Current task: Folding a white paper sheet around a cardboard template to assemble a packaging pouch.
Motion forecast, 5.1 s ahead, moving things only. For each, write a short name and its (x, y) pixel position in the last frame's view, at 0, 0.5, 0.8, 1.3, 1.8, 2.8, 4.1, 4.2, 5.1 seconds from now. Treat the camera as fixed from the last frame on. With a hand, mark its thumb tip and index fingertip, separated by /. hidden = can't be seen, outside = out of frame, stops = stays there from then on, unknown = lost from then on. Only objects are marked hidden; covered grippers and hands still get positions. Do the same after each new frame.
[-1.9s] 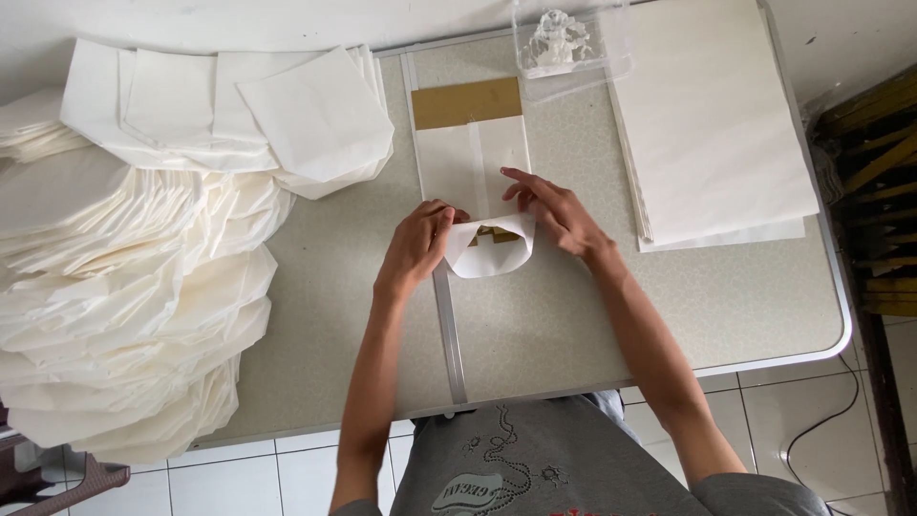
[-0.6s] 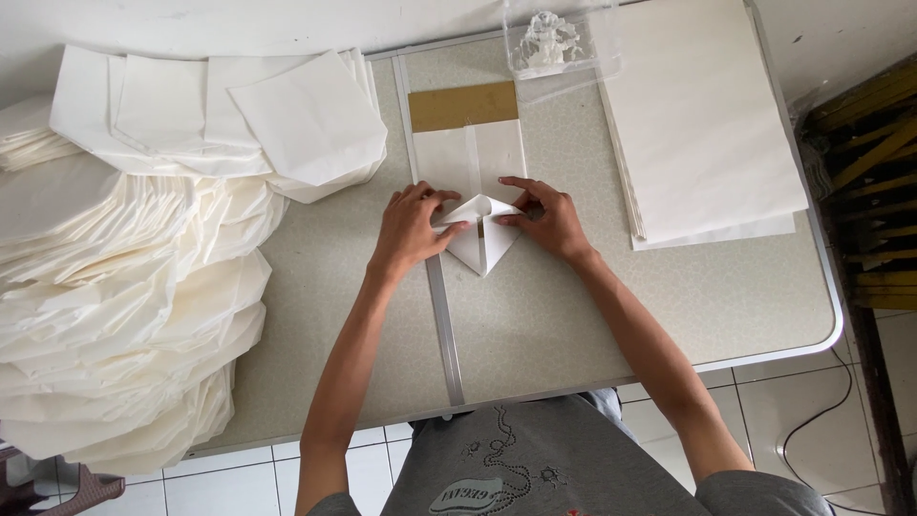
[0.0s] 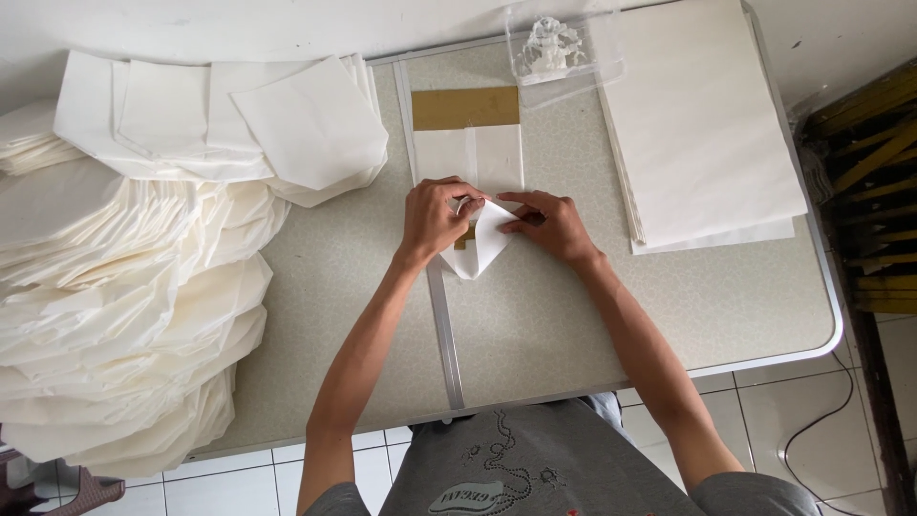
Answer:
left hand: (482, 200)/(485, 200) (422, 236)/(446, 202) (435, 233)/(444, 197) (450, 214)/(434, 154) (456, 218)/(439, 153) (467, 181)/(442, 147) (469, 190)/(460, 184) (467, 185)/(459, 184) (465, 187)/(472, 179)
right hand: (505, 228)/(501, 193) (511, 224)/(507, 193) (518, 216)/(509, 188) (513, 198)/(512, 156) (510, 208)/(510, 161) (481, 175)/(494, 143) (493, 166)/(506, 131) (493, 172)/(504, 133) (488, 192)/(499, 143)

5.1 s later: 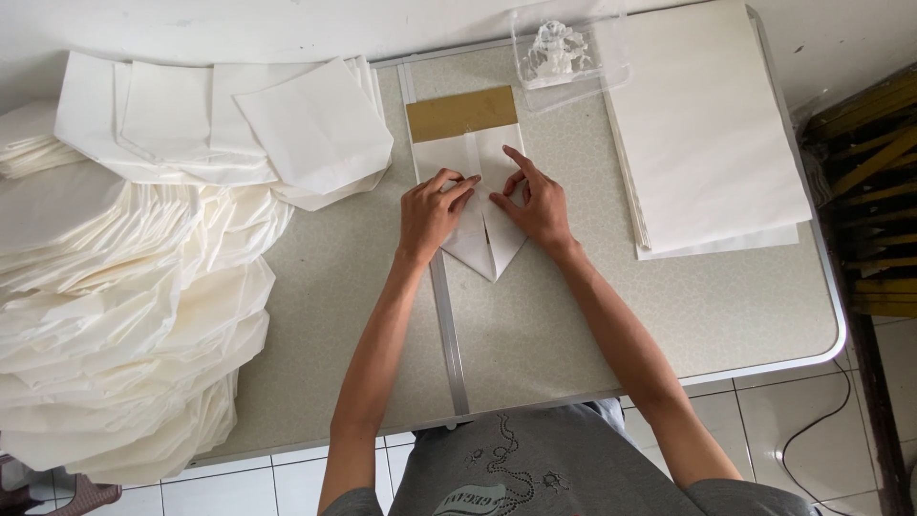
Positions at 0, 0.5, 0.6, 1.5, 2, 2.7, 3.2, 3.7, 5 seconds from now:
left hand: (471, 191)/(478, 183) (477, 184)/(474, 185) (478, 177)/(470, 180) (477, 189)/(472, 170) (446, 236)/(451, 183) (475, 196)/(434, 126) (475, 192)/(446, 137) (475, 192)/(450, 142) (478, 188)/(452, 146)
right hand: (494, 197)/(506, 147) (495, 197)/(505, 150) (495, 197)/(505, 150) (493, 195)/(502, 155) (493, 194)/(500, 155) (483, 194)/(503, 149) (516, 222)/(512, 155) (499, 204)/(511, 142) (541, 81)/(534, 71)

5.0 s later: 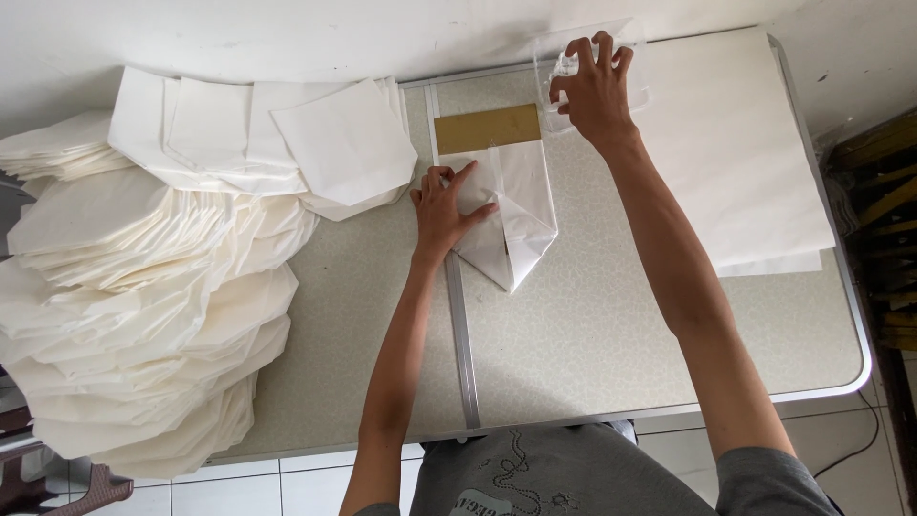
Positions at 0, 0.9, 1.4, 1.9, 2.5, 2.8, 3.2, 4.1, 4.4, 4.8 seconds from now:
left hand: (497, 207)/(473, 166) (497, 208)/(473, 167) (496, 208)/(472, 168) (496, 207)/(473, 167) (490, 203)/(474, 166) (478, 221)/(471, 169) (497, 220)/(467, 152) (488, 203)/(468, 158) (485, 207)/(470, 159) (475, 222)/(467, 159)
right hand: (562, 106)/(555, 96) (559, 97)/(550, 103) (572, 92)/(545, 100) (579, 109)/(550, 102) (523, 207)/(519, 169) (516, 209)/(521, 148) (497, 213)/(512, 140) (512, 199)/(517, 137) (513, 199)/(518, 138) (526, 213)/(518, 152)

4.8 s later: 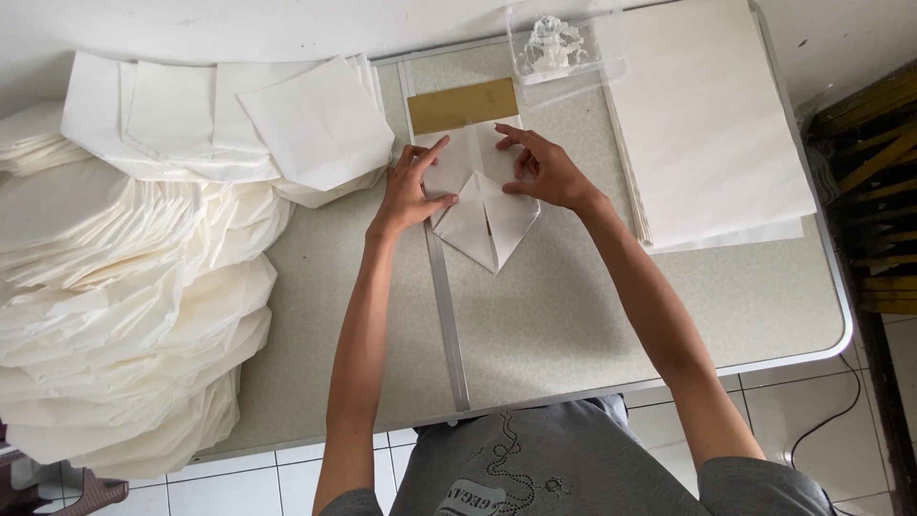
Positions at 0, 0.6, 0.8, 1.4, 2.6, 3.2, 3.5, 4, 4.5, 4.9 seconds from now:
left hand: (457, 204)/(446, 138) (463, 204)/(443, 133) (458, 205)/(441, 134) (471, 180)/(438, 130) (475, 173)/(439, 130) stops
right hand: (509, 192)/(498, 129) (500, 194)/(494, 118) (507, 194)/(497, 121) (489, 181)/(491, 115) (491, 179)/(499, 110) (490, 178)/(492, 105) (506, 194)/(496, 111) (488, 201)/(477, 114) (498, 192)/(484, 121) (500, 188)/(487, 117)

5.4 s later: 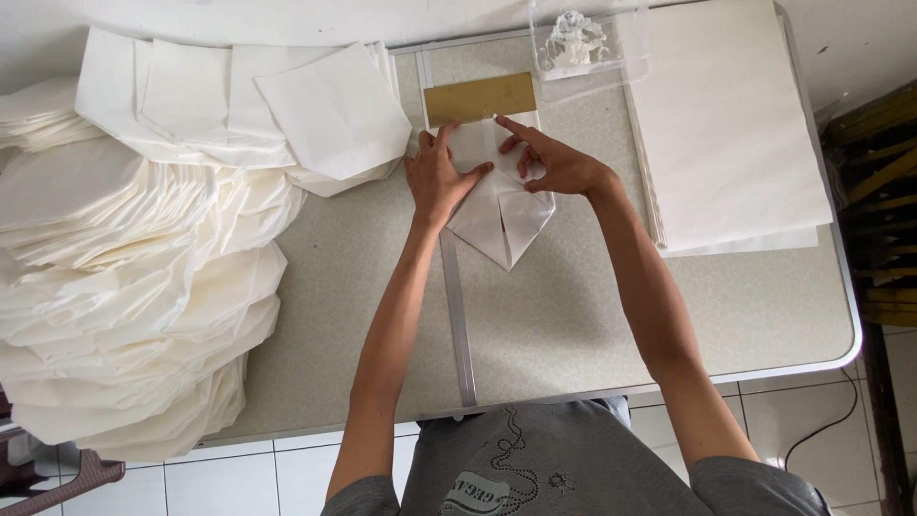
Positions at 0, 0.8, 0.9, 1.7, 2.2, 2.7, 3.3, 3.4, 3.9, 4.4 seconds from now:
left hand: (491, 170)/(456, 123) (491, 171)/(456, 123) (491, 170)/(456, 123) (491, 171)/(456, 123) (474, 198)/(464, 134) (463, 202)/(457, 121) (481, 199)/(454, 110) (487, 198)/(453, 107) (468, 203)/(445, 108) (478, 184)/(443, 95)
right hand: (533, 193)/(498, 121) (502, 178)/(499, 110) (505, 179)/(499, 111) (527, 190)/(503, 112) (515, 185)/(501, 121) stops

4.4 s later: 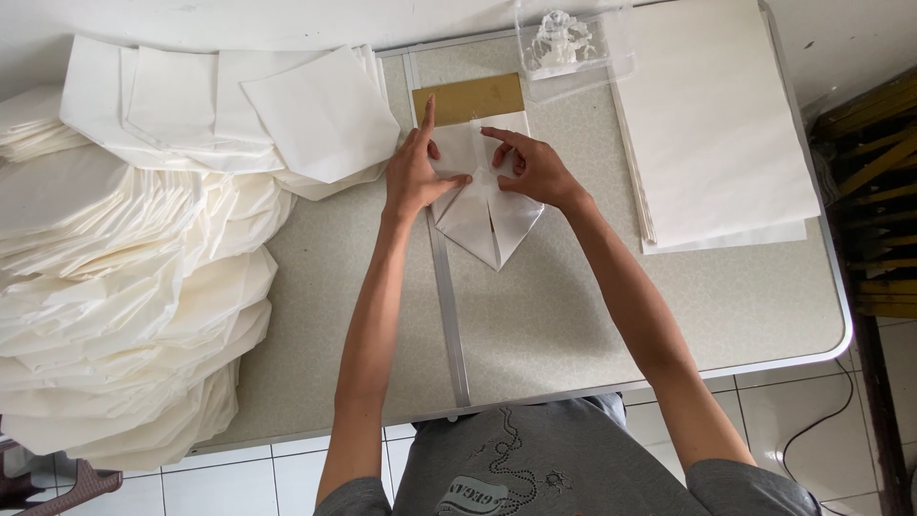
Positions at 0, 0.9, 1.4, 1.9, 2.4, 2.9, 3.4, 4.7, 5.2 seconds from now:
left hand: (469, 186)/(431, 98) (462, 196)/(435, 103) (454, 206)/(435, 103) (453, 218)/(445, 123) (472, 194)/(443, 121) (478, 184)/(444, 125) (488, 186)/(446, 119) (488, 173)/(445, 120) (489, 173)/(444, 117)
right hand: (504, 184)/(485, 133) (505, 186)/(485, 135) (504, 186)/(485, 136) (504, 185)/(486, 135) (505, 185)/(486, 134) (504, 187)/(493, 164) (500, 186)/(497, 151) (511, 175)/(484, 181) (513, 180)/(476, 177)

